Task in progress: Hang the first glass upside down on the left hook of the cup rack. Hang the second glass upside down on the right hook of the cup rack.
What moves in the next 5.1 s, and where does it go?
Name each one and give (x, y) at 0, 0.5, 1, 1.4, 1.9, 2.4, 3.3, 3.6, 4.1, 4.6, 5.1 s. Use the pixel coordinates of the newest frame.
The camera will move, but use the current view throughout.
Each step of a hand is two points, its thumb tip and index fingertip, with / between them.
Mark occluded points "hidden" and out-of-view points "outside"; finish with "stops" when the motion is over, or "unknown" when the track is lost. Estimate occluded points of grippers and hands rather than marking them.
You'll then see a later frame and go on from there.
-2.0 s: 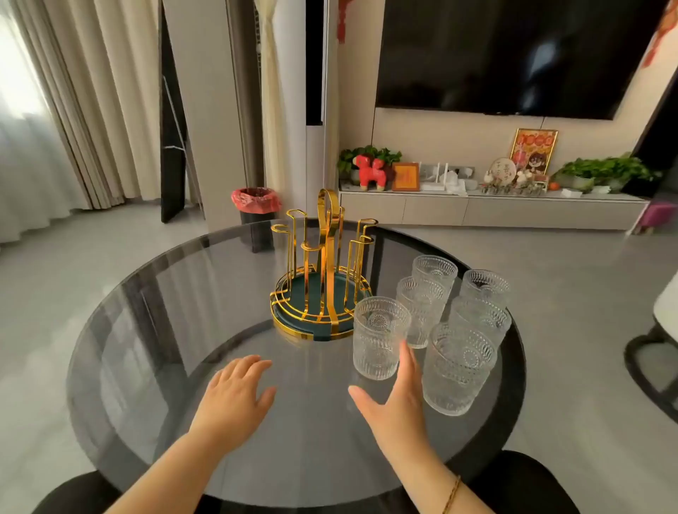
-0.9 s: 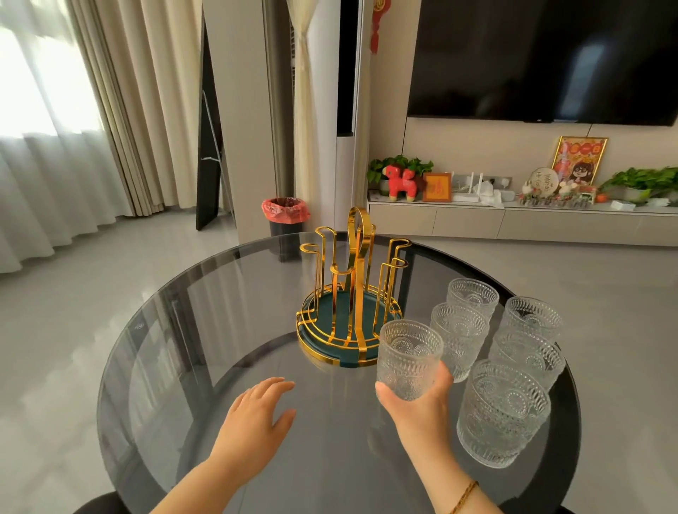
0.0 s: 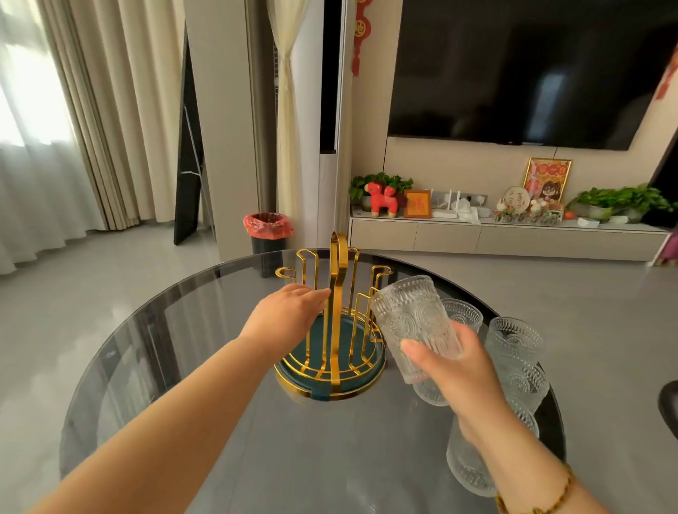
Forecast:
gold cup rack with green base: (332, 326) (303, 348) (305, 342) (306, 340) (306, 333) (309, 332) (309, 332) (309, 332) (309, 332) (285, 332) (243, 340)
clear ribbed glass: (416, 327) (397, 304) (341, 314) (332, 340) (332, 332) (205, 350) stops
clear ribbed glass: (483, 454) (483, 454) (483, 454) (483, 454) (483, 454) (483, 454) (486, 430) (468, 404) (424, 283) (397, 266) (318, 270)
left hand: (321, 300)/(330, 280) (275, 318)/(283, 295) (273, 309)/(286, 291) (272, 310)/(285, 294) (272, 302)/(283, 283) (302, 440)/(309, 403) (321, 450)/(319, 416) (296, 402)/(302, 375) (290, 301)/(294, 282) (243, 305)/(256, 290) (181, 312)/(199, 300)
right hand: (400, 340)/(428, 313) (394, 317)/(418, 271) (321, 310)/(339, 258) (307, 333)/(321, 282) (310, 321)/(328, 271) (438, 401)/(449, 370) (442, 449)/(502, 421) (429, 432)/(483, 379) (408, 290)/(433, 269) (390, 270)/(406, 245) (309, 275)/(320, 232)

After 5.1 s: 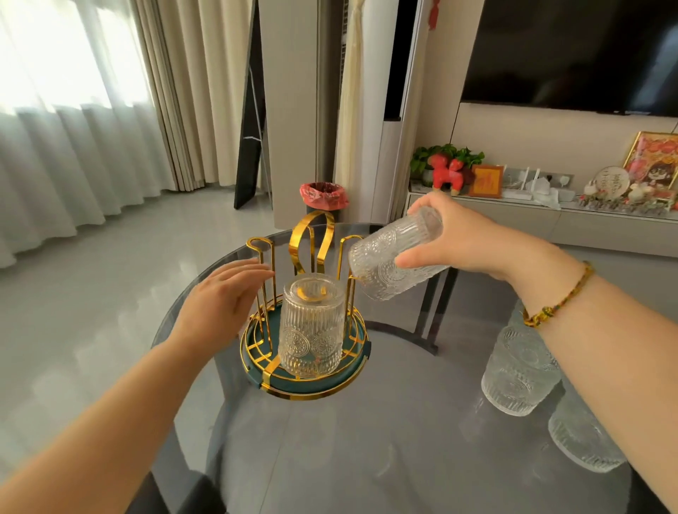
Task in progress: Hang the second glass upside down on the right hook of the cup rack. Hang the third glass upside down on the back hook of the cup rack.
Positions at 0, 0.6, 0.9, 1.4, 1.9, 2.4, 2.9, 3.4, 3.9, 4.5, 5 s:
gold cup rack with green base: (307, 317) (279, 322) (279, 321) (282, 316) stops
clear ribbed glass: (398, 254) (331, 290) (333, 299) stops
clear ribbed glass: (588, 432) (588, 432) (588, 432) (588, 432) (588, 432) (588, 432) (610, 413) (614, 410) (503, 318) (398, 219) (368, 206)
left hand: (251, 284)/(269, 273) (218, 283)/(236, 271) (221, 277)/(237, 266) (224, 268)/(239, 259) (224, 341)/(236, 321) (372, 426)/(371, 393) (378, 425)/(373, 394) (373, 424)/(375, 397) (298, 354)/(309, 337) (238, 251)/(235, 230) (235, 252)/(242, 240)
right hand: (389, 260)/(402, 211) (314, 301)/(307, 245) (312, 308)/(302, 254) (310, 302)/(305, 248) (384, 338)/(397, 293) (544, 454)/(595, 434) (553, 414)/(659, 415) (556, 425)/(644, 407) (479, 344)/(524, 295) (383, 217)/(426, 192) (350, 197)/(386, 164)

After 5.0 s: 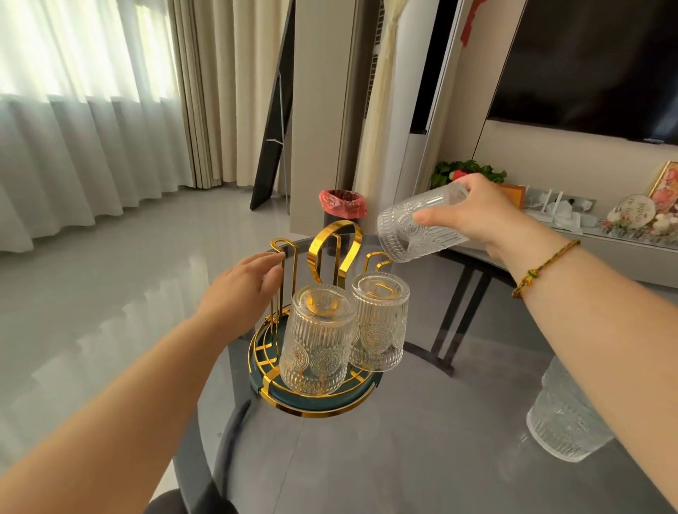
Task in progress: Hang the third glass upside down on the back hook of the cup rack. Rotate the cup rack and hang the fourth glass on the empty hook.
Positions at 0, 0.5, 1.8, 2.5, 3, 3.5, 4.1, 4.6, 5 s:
gold cup rack with green base: (320, 331) (319, 331) (329, 331) (329, 331) (329, 331) (329, 331) (317, 330) (308, 335) (299, 331)
clear ribbed glass: (424, 224) (389, 248) (387, 272) stops
clear ribbed glass: (569, 421) (569, 421) (569, 421) (569, 421) (570, 401) (475, 376) (464, 371) stops
left hand: (281, 263)/(286, 250) (282, 262)/(290, 245) (308, 313)/(308, 290) (407, 462)/(395, 417) (403, 460)/(397, 421) (366, 420)/(381, 412) (339, 241)/(333, 228) (315, 241)/(334, 238) (333, 201)/(292, 203)
right hand: (408, 214)/(444, 181) (368, 240)/(393, 203) (433, 302)/(448, 283) (543, 440)/(631, 429) (529, 412)/(593, 412) (442, 400)/(489, 374) (437, 400)/(472, 372) stops

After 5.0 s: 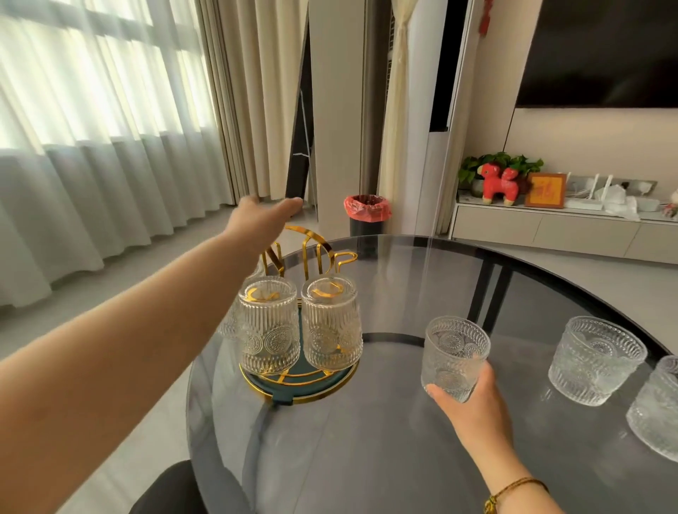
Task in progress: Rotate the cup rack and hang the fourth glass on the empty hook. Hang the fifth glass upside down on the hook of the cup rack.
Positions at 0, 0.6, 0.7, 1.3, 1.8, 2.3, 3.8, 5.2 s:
gold cup rack with green base: (297, 323) (316, 326) (321, 330) (314, 348) (318, 340) (317, 342) (318, 337) (316, 326)
clear ribbed glass: (454, 358) (453, 359) (454, 358) (450, 353) (457, 312) (436, 217) (364, 279) (362, 266)
clear ribbed glass: (595, 360) (595, 360) (595, 360) (595, 360) (595, 360) (595, 360) hidden (580, 340)
left hand: (304, 202)/(275, 207) (331, 242)/(323, 247) (332, 246)/(330, 245) (309, 257)/(331, 233) (321, 230)/(334, 223) (318, 241)/(329, 215) (316, 238)/(332, 216) (396, 417)/(404, 391)
right hand: (426, 386)/(463, 358) (427, 387)/(464, 356) (426, 386)/(464, 355) (417, 383)/(466, 344) (444, 323)/(465, 299) (421, 210)/(459, 174) (352, 259)/(379, 222) (534, 351)/(614, 351)

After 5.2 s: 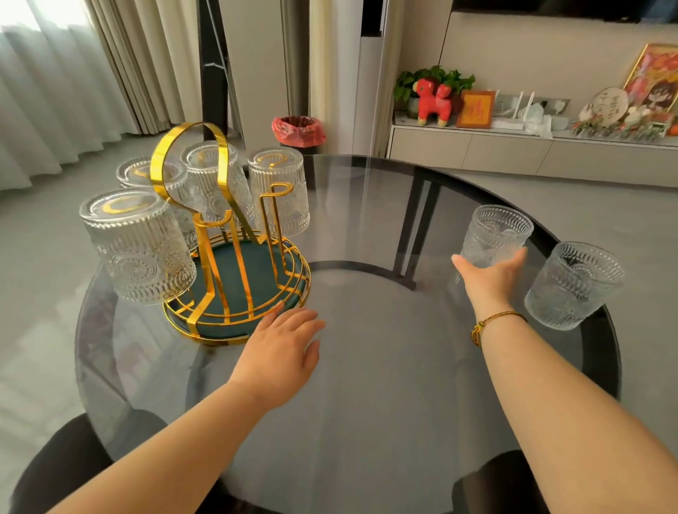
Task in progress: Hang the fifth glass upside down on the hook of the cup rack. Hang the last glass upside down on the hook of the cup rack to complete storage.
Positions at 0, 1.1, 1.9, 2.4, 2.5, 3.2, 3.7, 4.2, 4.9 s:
clear ribbed glass: (494, 240) (400, 191) (277, 183) (275, 219) (277, 226) (282, 221) stops
clear ribbed glass: (572, 285) (572, 285) (572, 285) (572, 285) (572, 285) (572, 285) (572, 285) (582, 282) (461, 247)
left hand: (320, 332)/(329, 306) (251, 289)/(275, 284) (204, 151)/(201, 106) (202, 151)/(201, 104) (202, 152)/(201, 106) (277, 251)/(300, 232) (344, 328)/(348, 305) (349, 328)/(350, 306) (293, 288)/(310, 281)
right hand: (453, 255)/(521, 247) (396, 190)/(419, 166) (253, 166)/(265, 106) (249, 215)/(259, 159) (251, 218)/(261, 166) (395, 287)/(417, 248) (523, 317)/(610, 307) (527, 289)/(589, 296) (449, 260)/(480, 224)

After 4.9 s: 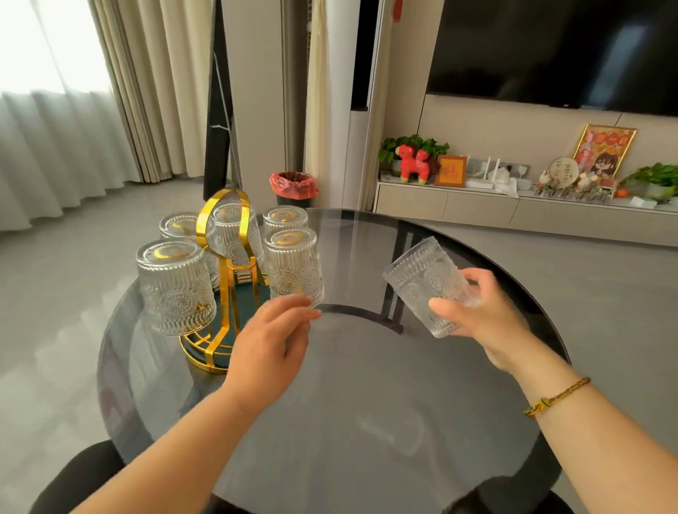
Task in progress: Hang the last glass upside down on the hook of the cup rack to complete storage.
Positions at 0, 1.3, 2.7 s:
gold cup rack with green base: (236, 290) (236, 297) (225, 267)
clear ribbed glass: (432, 287) (234, 281) (237, 265)
left hand: (304, 320)/(317, 314) (238, 204)/(242, 179) (224, 293)/(239, 286)
right hand: (426, 299)/(449, 271) (213, 280)/(224, 222) (279, 313)/(271, 299)

